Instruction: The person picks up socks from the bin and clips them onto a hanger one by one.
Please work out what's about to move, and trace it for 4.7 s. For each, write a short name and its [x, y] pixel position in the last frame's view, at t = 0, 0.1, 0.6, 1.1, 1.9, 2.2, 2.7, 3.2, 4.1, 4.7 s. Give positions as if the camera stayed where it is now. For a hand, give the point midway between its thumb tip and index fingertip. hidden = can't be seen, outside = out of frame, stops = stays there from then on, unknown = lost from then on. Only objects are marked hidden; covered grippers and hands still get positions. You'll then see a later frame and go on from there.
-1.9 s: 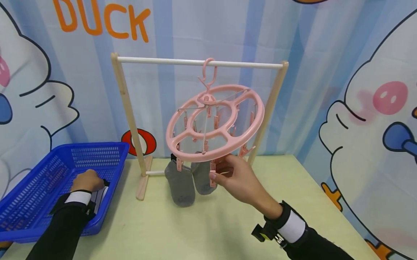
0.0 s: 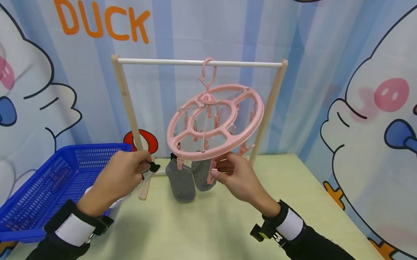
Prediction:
striped sock with black toe and cuff: [129, 191] [154, 194] [198, 202] [198, 201] [197, 199] [198, 195] [200, 194] [203, 195] [210, 194] [185, 193]
left hand: [159, 166] [165, 168] [199, 179] [201, 172] [202, 170] [202, 170] [200, 166] [199, 166] [203, 151] [196, 150]
right hand: [211, 163] [212, 162] [214, 157] [216, 162] [215, 161] [215, 161] [213, 161] [210, 160] [209, 163] [221, 156]

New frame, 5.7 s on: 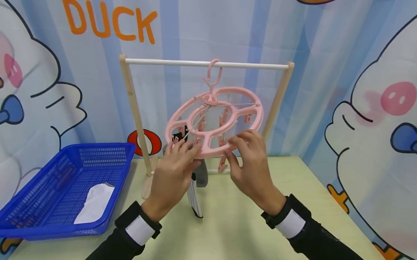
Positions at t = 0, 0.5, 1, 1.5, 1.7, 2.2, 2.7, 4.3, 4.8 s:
white sock: [95, 203] [95, 203] [95, 203] [95, 203] [95, 203] [95, 203] [95, 203] hidden [104, 197]
right hand: [225, 145] [229, 142] [222, 158] [218, 158] [216, 159] [217, 157] [218, 158] [217, 164] [218, 164]

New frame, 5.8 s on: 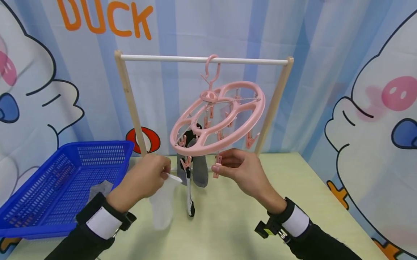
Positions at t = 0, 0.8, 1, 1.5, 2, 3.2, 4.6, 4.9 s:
white sock: [163, 204] [208, 198] [208, 195] [209, 194] [209, 192] [214, 190] [197, 187] [197, 187]
left hand: [173, 174] [209, 170] [208, 170] [208, 167] [208, 165] [208, 146] [193, 140] [193, 139]
right hand: [214, 162] [219, 159] [218, 159] [217, 160] [214, 159] [211, 159] [215, 138] [210, 132]

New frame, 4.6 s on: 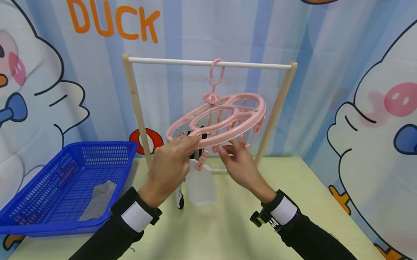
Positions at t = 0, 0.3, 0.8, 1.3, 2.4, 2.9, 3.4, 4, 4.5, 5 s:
gray sock: [99, 200] [99, 200] [99, 200] [99, 200] [106, 194] [110, 193] [108, 192] [107, 192] [144, 181] [222, 208]
left hand: [197, 141] [197, 141] [195, 141] [195, 144] [107, 172] [114, 174] unknown
right hand: [219, 140] [213, 134] [215, 138] [215, 141] [217, 143] stops

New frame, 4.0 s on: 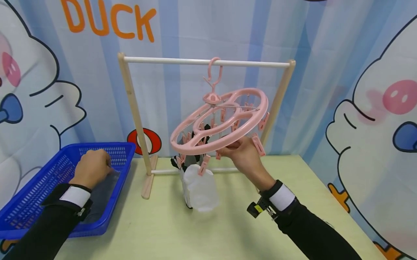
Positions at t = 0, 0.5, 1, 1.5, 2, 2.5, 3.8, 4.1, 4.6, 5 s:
gray sock: [104, 194] [142, 183] [221, 209] [224, 185] [221, 177] [221, 176] [225, 176] stops
left hand: [119, 167] [159, 165] [219, 184] [220, 164] [214, 155] [213, 151] [217, 171] [215, 170] [213, 146] [212, 145]

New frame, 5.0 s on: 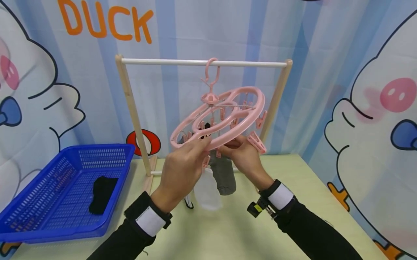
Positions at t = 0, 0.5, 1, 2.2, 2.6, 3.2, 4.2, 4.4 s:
pink round clip hanger: [218, 118] [217, 118] [214, 119] [208, 118] [208, 118] [207, 118] [211, 118] [214, 118]
gray sock: [223, 175] [204, 168] stops
left hand: [210, 145] [209, 144] [203, 140] [199, 137] [202, 139] [198, 137] [196, 140] [197, 140]
right hand: [217, 140] [218, 146] [238, 147] [232, 131] [231, 132] [225, 149] [207, 155] [207, 156]

